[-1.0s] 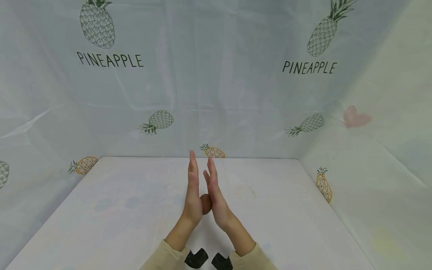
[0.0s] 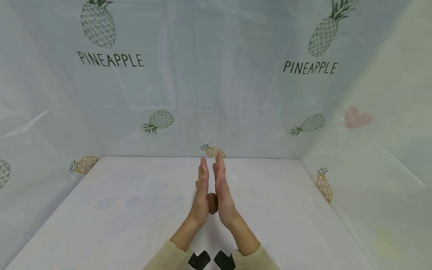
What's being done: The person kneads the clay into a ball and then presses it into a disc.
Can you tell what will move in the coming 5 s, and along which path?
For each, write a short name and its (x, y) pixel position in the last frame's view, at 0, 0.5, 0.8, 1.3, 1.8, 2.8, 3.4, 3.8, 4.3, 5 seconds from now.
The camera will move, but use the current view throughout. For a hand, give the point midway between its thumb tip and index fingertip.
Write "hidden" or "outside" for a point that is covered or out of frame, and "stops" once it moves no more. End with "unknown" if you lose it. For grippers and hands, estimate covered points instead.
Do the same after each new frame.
brown clay ball: (213, 203) (216, 204) (216, 204) (211, 203) (203, 203) (218, 204) (221, 205) (217, 204) (209, 203) (212, 201)
left hand: (203, 168) (206, 169) (205, 169) (197, 166) (187, 161) (210, 171) (213, 174) (205, 171) (194, 165) (200, 167)
right hand: (222, 164) (229, 162) (229, 162) (222, 165) (215, 167) (234, 160) (238, 159) (230, 162) (220, 166) (228, 162)

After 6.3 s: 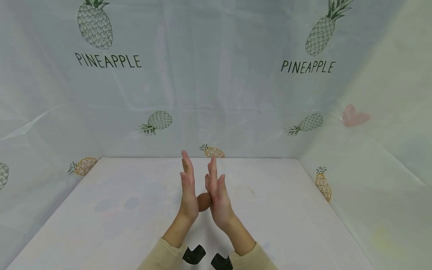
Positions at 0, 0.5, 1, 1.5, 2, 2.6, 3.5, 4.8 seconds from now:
brown clay ball: (204, 202) (203, 201) (213, 203) (214, 203) (201, 202) (212, 203) stops
left hand: (182, 162) (184, 163) (200, 170) (199, 171) (180, 161) (197, 166) (204, 172) (206, 170)
right hand: (220, 166) (219, 166) (227, 162) (227, 162) (212, 168) (223, 164) (225, 162) (226, 161)

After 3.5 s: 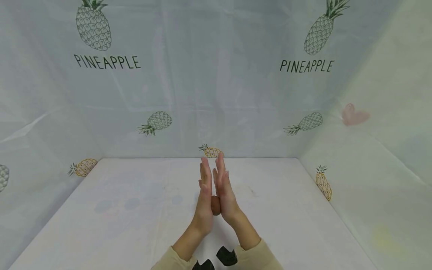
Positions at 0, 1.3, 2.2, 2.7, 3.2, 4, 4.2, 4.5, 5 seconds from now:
brown clay ball: (216, 205) (215, 204) (212, 205) (201, 205) (206, 204) (220, 205) (220, 205) (214, 205) (206, 204)
left hand: (203, 172) (205, 171) (198, 170) (180, 163) (191, 165) (211, 176) (209, 175) (202, 171) (190, 166)
right hand: (224, 162) (226, 161) (221, 163) (210, 168) (216, 165) (234, 158) (233, 159) (223, 163) (218, 165)

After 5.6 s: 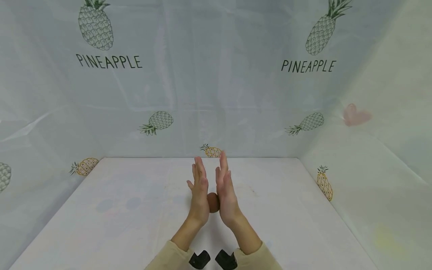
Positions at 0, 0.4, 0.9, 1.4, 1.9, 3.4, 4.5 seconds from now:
brown clay ball: (213, 202) (219, 204) (215, 204) (206, 204) (201, 201) (222, 204) (209, 203)
left hand: (200, 169) (209, 173) (201, 170) (187, 163) (179, 161) (213, 176) (193, 166)
right hand: (228, 161) (233, 159) (227, 162) (218, 165) (215, 166) (240, 157) (219, 166)

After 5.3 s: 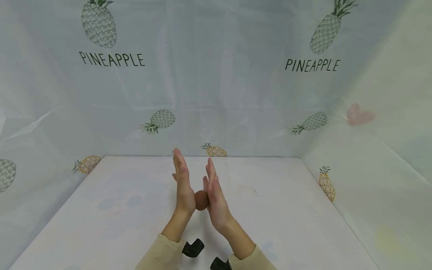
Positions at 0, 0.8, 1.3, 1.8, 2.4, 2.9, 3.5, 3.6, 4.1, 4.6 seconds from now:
brown clay ball: (201, 200) (210, 200) (220, 202) (224, 202) (219, 203) (210, 203) (206, 200) (209, 200) (219, 202) (222, 202)
left hand: (179, 159) (196, 163) (211, 170) (214, 172) (206, 169) (193, 162) (188, 160) (191, 161) (207, 170) (207, 171)
right hand: (214, 167) (223, 163) (233, 159) (238, 157) (232, 160) (220, 165) (220, 164) (222, 163) (235, 158) (237, 159)

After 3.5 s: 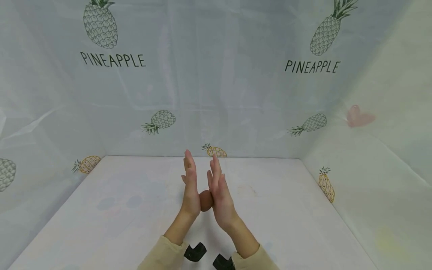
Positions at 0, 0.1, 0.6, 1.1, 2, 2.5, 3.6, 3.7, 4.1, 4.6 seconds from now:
brown clay ball: (206, 200) (208, 200) (219, 202) (221, 203) (207, 200) (219, 201) (217, 202) (215, 201) (206, 202) (205, 201)
left hand: (188, 161) (191, 162) (207, 170) (207, 171) (188, 161) (206, 169) (201, 168) (198, 167) (184, 160) (187, 160)
right hand: (220, 164) (222, 164) (235, 159) (237, 159) (224, 164) (237, 158) (231, 161) (228, 163) (217, 167) (218, 166)

